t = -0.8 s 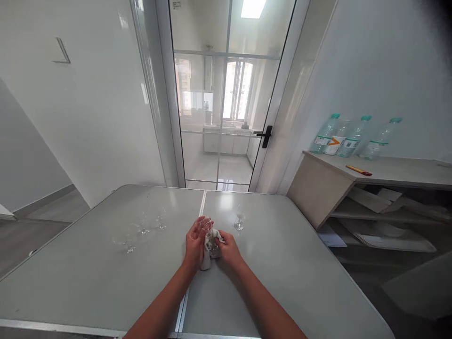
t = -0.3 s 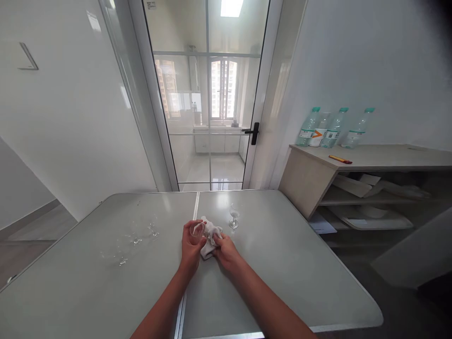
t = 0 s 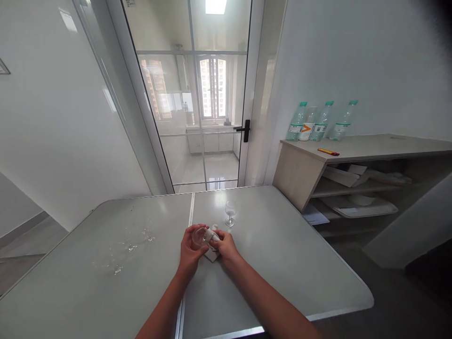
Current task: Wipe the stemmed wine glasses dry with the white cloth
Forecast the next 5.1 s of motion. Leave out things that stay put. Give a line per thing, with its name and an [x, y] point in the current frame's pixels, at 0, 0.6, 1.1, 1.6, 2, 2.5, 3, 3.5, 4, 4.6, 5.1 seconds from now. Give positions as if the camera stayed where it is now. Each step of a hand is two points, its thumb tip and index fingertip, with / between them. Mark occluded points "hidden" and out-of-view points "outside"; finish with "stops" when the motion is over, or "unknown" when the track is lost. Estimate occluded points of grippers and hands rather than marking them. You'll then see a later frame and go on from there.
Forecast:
white cloth: [213, 245] [213, 237] [205, 242] [205, 232] [199, 238] [214, 262] [223, 276] [229, 276] [238, 268] [246, 259] [243, 253]
clear stemmed wine glass: [202, 237] [201, 233] [201, 240] [198, 235] [199, 237] [188, 234] [187, 234] [203, 234] [223, 225] [241, 217] [237, 217]
left hand: [207, 246]/[197, 228] [202, 238]/[196, 224] [196, 238]/[199, 224] [191, 235]/[190, 222] [192, 235]/[193, 223] [187, 231]/[179, 222] [192, 231]/[182, 222] [206, 236]/[199, 224] [193, 231]/[193, 230] [161, 233]/[155, 234] [162, 242]/[145, 238]
right hand: [206, 241]/[208, 234] [215, 228]/[215, 236] [206, 237]/[201, 244] [211, 239]/[210, 245] [203, 247]/[199, 250] [212, 238]/[214, 248] [214, 264]/[194, 249] [215, 267]/[201, 253] unknown

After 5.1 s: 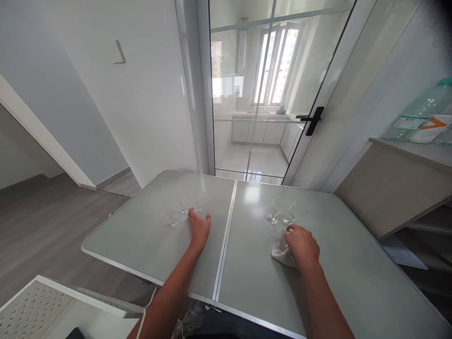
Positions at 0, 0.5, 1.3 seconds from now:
white cloth: [284, 252] [251, 255] [250, 224]
clear stemmed wine glass: [196, 202] [196, 198] [240, 226]
left hand: [207, 213]/[194, 206] [202, 201]/[195, 198] [239, 232]/[240, 221]
right hand: [291, 235]/[287, 231] [252, 229]/[254, 237] [248, 227]/[249, 223]

